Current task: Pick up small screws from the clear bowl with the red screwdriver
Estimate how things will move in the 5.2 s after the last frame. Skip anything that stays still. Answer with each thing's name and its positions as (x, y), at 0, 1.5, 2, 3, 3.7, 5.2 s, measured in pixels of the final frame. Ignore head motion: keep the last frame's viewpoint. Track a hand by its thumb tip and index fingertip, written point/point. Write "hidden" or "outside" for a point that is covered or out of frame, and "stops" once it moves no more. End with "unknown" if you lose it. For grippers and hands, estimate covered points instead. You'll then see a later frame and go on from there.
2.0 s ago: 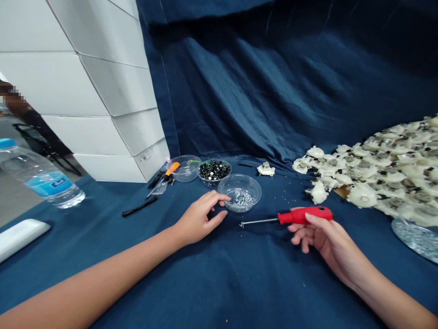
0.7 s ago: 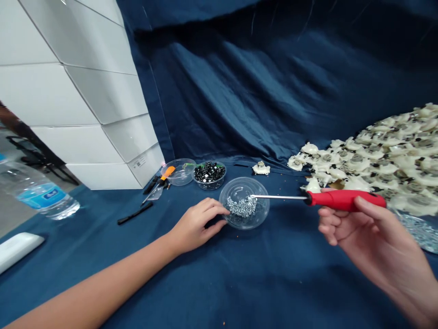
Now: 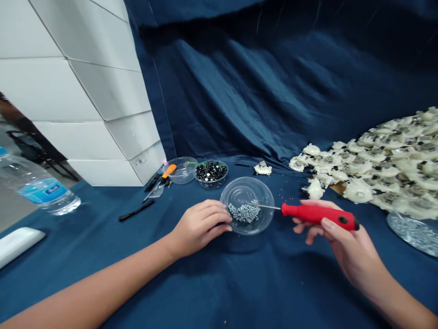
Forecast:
red screwdriver: (309, 213) (326, 208) (332, 207) (307, 220) (320, 214) (315, 219)
clear bowl of silver screws: (247, 206) (249, 209) (243, 203) (239, 199) stops
cluster of small silver screws: hidden (249, 211) (265, 214) (258, 242) stops
left hand: (230, 228)/(232, 222) (229, 228)/(235, 219) (228, 223)/(230, 217) (223, 213)/(228, 211) stops
right hand: (315, 216)/(303, 201) (350, 199)/(320, 201) (357, 197)/(343, 206) (313, 203)/(305, 214) (331, 200)/(318, 207) (323, 205)/(310, 212)

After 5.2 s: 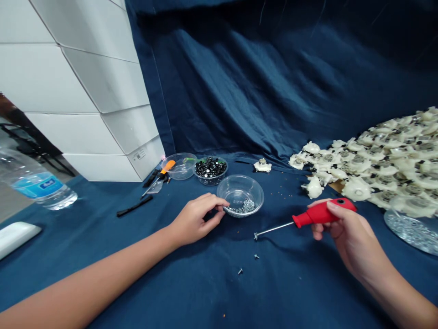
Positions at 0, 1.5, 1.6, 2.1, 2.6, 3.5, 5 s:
red screwdriver: (314, 216) (298, 234) (298, 234) (310, 225) (311, 221) (318, 214) (314, 217)
cluster of small silver screws: (256, 236) (241, 271) (242, 271) (251, 255) (253, 250) (255, 237) (254, 238)
right hand: (323, 202)/(309, 209) (309, 214)/(293, 223) (310, 215)/(294, 223) (322, 205)/(307, 213) (323, 204)/(309, 210) (330, 200)/(316, 206) (326, 204)/(311, 209)

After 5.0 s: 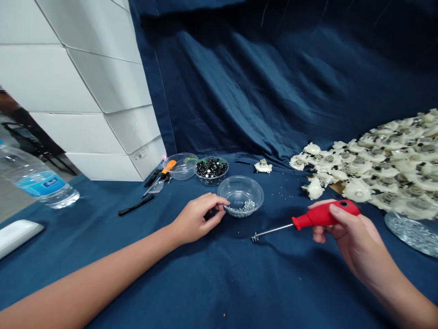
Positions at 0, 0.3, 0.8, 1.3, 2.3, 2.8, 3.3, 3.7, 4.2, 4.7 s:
red screwdriver: (315, 218) (318, 217) (329, 212) (333, 206) (314, 219) (317, 218) (326, 215) (334, 210) (333, 216) (316, 227)
clear bowl of silver screws: (240, 196) (240, 196) (240, 196) (240, 196) (240, 196) (240, 196) (240, 196) (245, 202) (254, 217) (256, 220)
cluster of small silver screws: (255, 238) (256, 237) (257, 230) (253, 209) (258, 250) (259, 247) (259, 238) (256, 223) hidden hidden
left hand: (223, 212)/(231, 206) (223, 212)/(231, 206) (223, 213)/(231, 207) (225, 214)/(232, 208) (225, 214)/(233, 207) (225, 213)/(232, 207) (225, 214)/(231, 208) (227, 215)/(227, 215) (232, 229)/(235, 227) (232, 233)/(237, 227)
right hand: (327, 205)/(311, 210) (329, 204)/(313, 209) (344, 199)/(323, 206) (351, 196)/(325, 202) (324, 202)/(310, 213) (328, 202)/(312, 210) (341, 201)/(322, 207) (353, 197)/(328, 205) (343, 211)/(325, 206) (325, 224)/(312, 220)

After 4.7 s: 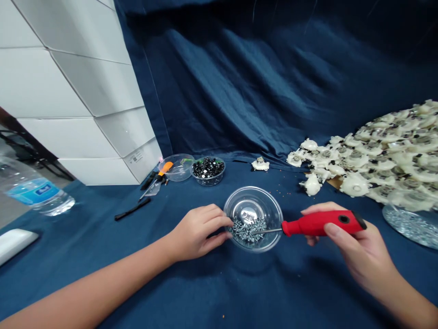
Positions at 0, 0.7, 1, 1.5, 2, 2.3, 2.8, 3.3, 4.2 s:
red screwdriver: (311, 225) (320, 218) (319, 219) (311, 223) (311, 222) (310, 221) (311, 219) (302, 226) (329, 237)
left hand: (229, 234)/(234, 228) (230, 235)/(234, 227) (229, 234)/(234, 227) (230, 234)/(234, 227) (228, 231)/(235, 225) (229, 232)/(235, 226) (227, 233)/(234, 227) (227, 233)/(234, 227) (233, 239)/(241, 232)
right hand: (320, 221)/(308, 218) (331, 209)/(317, 207) (332, 208)/(317, 207) (323, 216)/(306, 213) (321, 214)/(306, 211) (322, 214)/(306, 210) (325, 210)/(310, 208) (310, 227)/(297, 217) (329, 232)/(318, 228)

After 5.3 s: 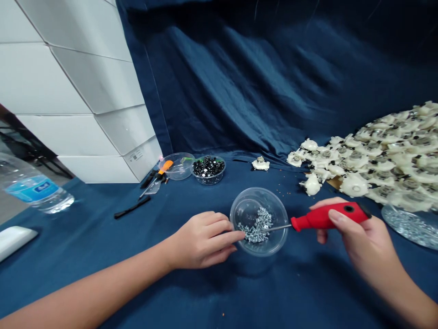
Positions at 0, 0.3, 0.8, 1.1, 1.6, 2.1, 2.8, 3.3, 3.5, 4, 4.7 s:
right hand: (325, 209)/(314, 211) (319, 205)/(307, 210) (322, 203)/(309, 209) (324, 203)/(308, 208) (326, 202)/(310, 208) (329, 202)/(312, 206) (335, 198)/(317, 202) (337, 199)/(319, 202) (335, 200)/(317, 204) stops

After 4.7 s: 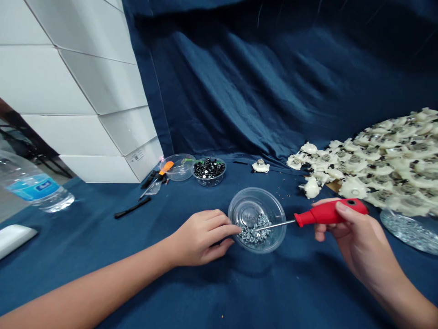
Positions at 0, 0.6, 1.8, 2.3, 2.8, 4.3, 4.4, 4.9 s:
red screwdriver: (319, 215) (320, 214) (334, 211) (347, 211) (303, 227) (317, 219) (326, 216) (317, 220)
clear bowl of silver screws: (257, 220) (256, 220) (254, 216) (252, 212) (240, 199) stops
cluster of small silver screws: hidden hidden (259, 223) (263, 224) (250, 258) stops
left hand: (232, 240)/(243, 234) (231, 239)/(243, 233) (229, 236)/(241, 229) (228, 229)/(239, 219) (223, 210)/(225, 202) (222, 212)/(227, 203) stops
right hand: (332, 203)/(315, 207) (333, 202)/(317, 207) (348, 199)/(327, 204) (368, 196)/(345, 202) (315, 207)/(300, 217) (328, 205)/(314, 210) (333, 203)/(316, 208) (325, 207)/(312, 212)

